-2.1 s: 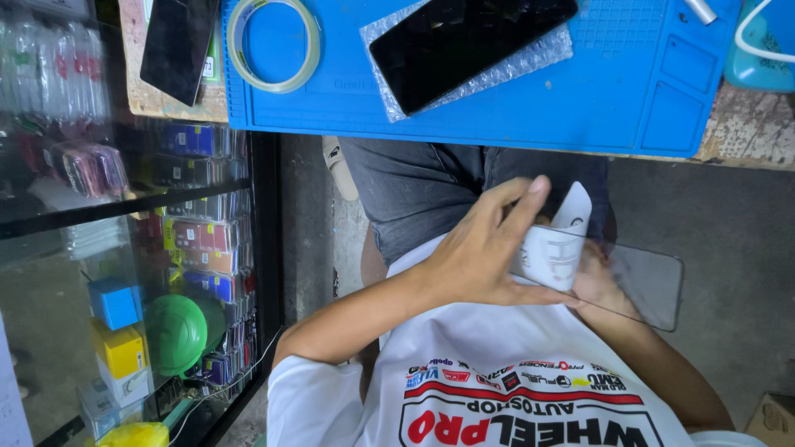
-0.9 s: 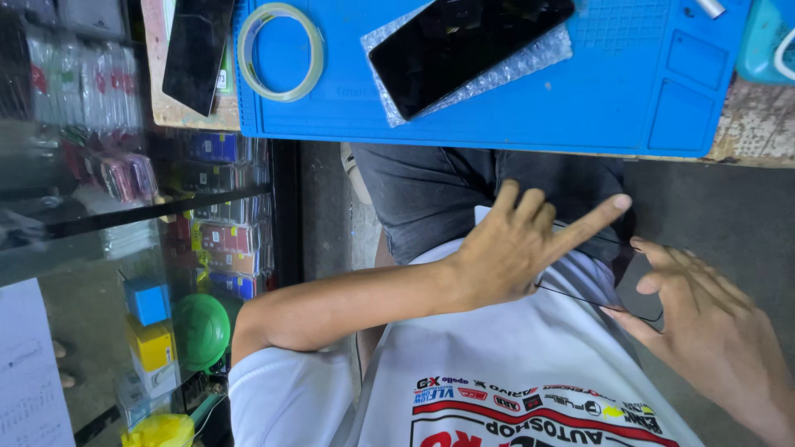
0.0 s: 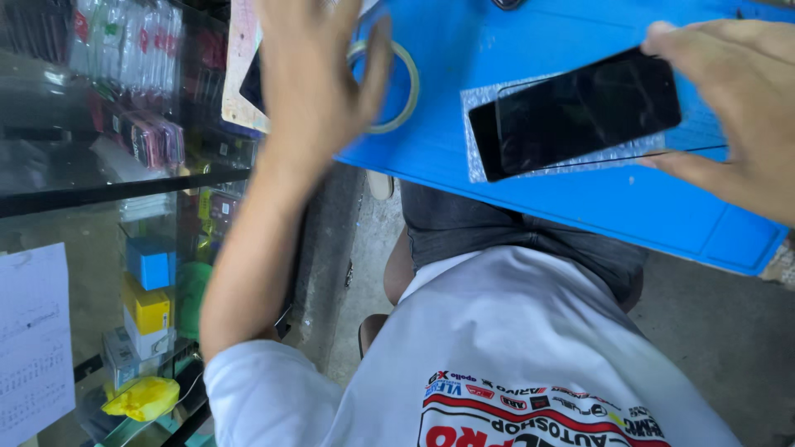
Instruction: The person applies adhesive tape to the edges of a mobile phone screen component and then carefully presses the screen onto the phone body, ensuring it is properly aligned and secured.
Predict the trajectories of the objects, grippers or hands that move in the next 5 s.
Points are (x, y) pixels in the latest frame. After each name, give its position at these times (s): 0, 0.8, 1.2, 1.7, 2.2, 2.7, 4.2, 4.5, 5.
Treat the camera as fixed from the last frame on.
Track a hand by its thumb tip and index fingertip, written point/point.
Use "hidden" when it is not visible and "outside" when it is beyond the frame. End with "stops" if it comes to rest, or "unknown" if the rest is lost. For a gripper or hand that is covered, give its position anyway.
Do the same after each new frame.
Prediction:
clear glass screen protector with black border: (615, 112) (661, 37) (595, 102) (586, 117) (565, 117) (550, 119) (543, 132) (545, 132) (544, 122)
right hand: (640, 153)/(640, 34) (629, 153)/(627, 28) (630, 154)/(626, 21) (625, 172)/outside (650, 161)/outside (712, 64)/(723, 38) (683, 39)/(691, 36) (686, 43)/(697, 41) (749, 62)/(760, 65)

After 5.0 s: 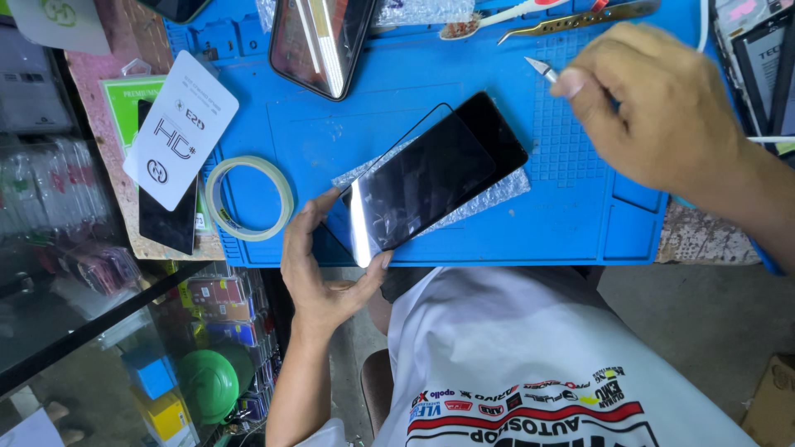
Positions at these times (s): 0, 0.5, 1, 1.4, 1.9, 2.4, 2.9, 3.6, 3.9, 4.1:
clear glass screen protector with black border: (410, 186) (426, 178) (431, 173) stops
left hand: (389, 250)/(307, 200) (405, 239)/(331, 189) (410, 236)/(335, 184) (410, 238)/(335, 184) (408, 238)/(333, 184) (409, 238)/(334, 183) (409, 237)/(334, 184) (413, 236)/(337, 176) stops
right hand: (565, 92)/(578, 89) (540, 178)/(531, 98) (536, 186)/(527, 114) (541, 189)/(530, 119) (541, 186)/(529, 121) (541, 185)/(529, 119) (534, 192)/(517, 120) (528, 188)/(501, 133) (527, 190)/(505, 139) (527, 190)/(506, 142)

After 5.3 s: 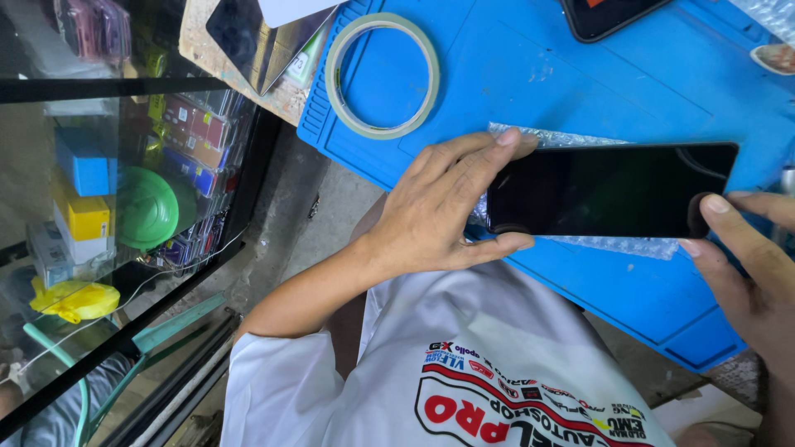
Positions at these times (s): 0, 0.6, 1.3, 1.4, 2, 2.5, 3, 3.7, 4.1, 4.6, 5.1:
clear glass screen protector with black border: (602, 190) (599, 181) (603, 179) (602, 179) (601, 180) (597, 175) (620, 169) stops
left hand: (530, 239)/(507, 131) (529, 232)/(508, 113) (530, 227)/(514, 106) (529, 227)/(514, 105) (524, 231)/(504, 101) (520, 230)/(503, 96) (523, 241)/(511, 99) (521, 219)/(500, 100) stops
right hand: (692, 250)/(715, 212) (681, 241)/(700, 202) (680, 237)/(701, 199) (684, 239)/(703, 199) (689, 234)/(705, 195) (682, 234)/(700, 193) (700, 254)/(783, 185) (692, 224)/(724, 196) (683, 267)/(697, 251) (737, 245)/(729, 224) (675, 247)/(670, 223)

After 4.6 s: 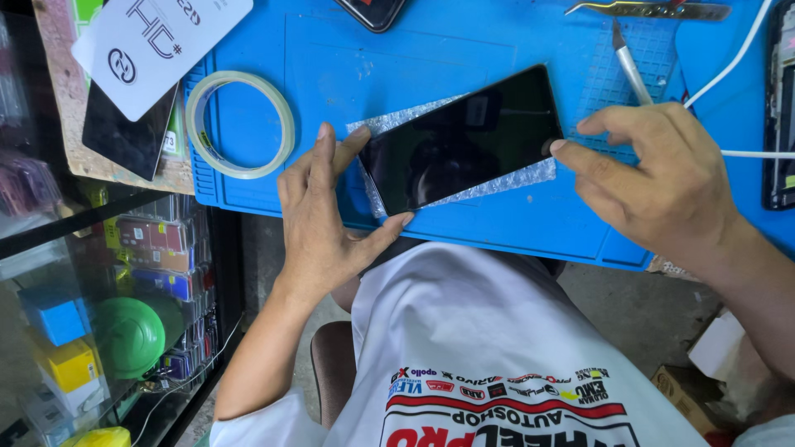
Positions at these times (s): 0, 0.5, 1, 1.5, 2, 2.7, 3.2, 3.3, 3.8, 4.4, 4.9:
left hand: (408, 218)/(318, 127) (408, 217)/(312, 129) (407, 223)/(299, 135) (407, 212)/(283, 122) (402, 210)/(293, 141) (400, 215)/(292, 124) stops
right hand: (582, 164)/(560, 150) (542, 186)/(518, 168) (521, 197)/(497, 180) (471, 211)/(445, 188) (416, 225)/(391, 205) (560, 176)/(545, 151) (474, 213)/(455, 183) (455, 223)/(435, 190) (547, 178)/(529, 146) (413, 244)/(390, 213) (535, 173)/(525, 143)

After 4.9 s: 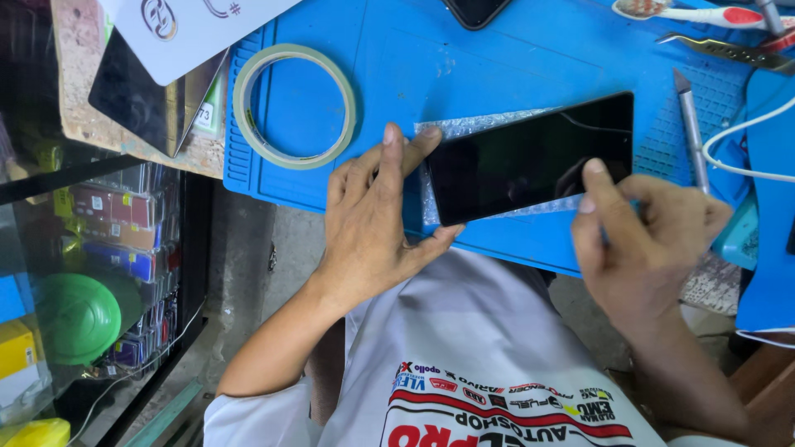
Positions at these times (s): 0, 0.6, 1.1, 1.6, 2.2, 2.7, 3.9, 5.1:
right hand: (588, 204)/(588, 174) (452, 257)/(439, 220) (561, 204)/(558, 175) (450, 248)/(441, 212) (590, 198)/(587, 170) (465, 230)/(457, 195) (448, 231)/(444, 192) (443, 221)/(442, 182)

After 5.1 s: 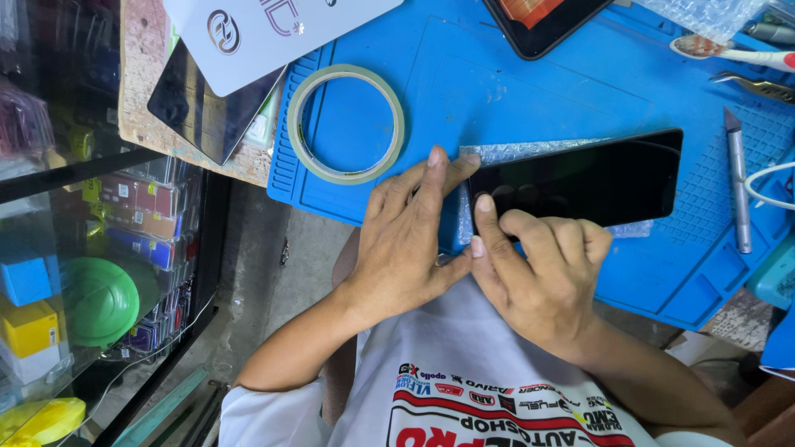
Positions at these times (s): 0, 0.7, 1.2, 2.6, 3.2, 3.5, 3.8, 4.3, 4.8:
roll of clear tape: (345, 125) (345, 125) (345, 125) (345, 125) (345, 125) (345, 125) (345, 125) (371, 174) (454, 358)
left hand: (477, 252)/(427, 150) (486, 252)/(430, 154) (473, 247)/(431, 156) (484, 255)/(427, 159) (486, 254)/(416, 160) (488, 252)/(425, 155) (480, 262)/(433, 163) (376, 241)/(372, 222) (446, 390)/(451, 398)
right hand: (476, 239)/(480, 202) (536, 216)/(539, 183) (456, 248)/(456, 221) (499, 218)/(498, 184) (562, 205)/(551, 176) (508, 206)/(500, 176) (476, 230)/(477, 191) (561, 284)/(592, 244) (553, 349)/(519, 323)

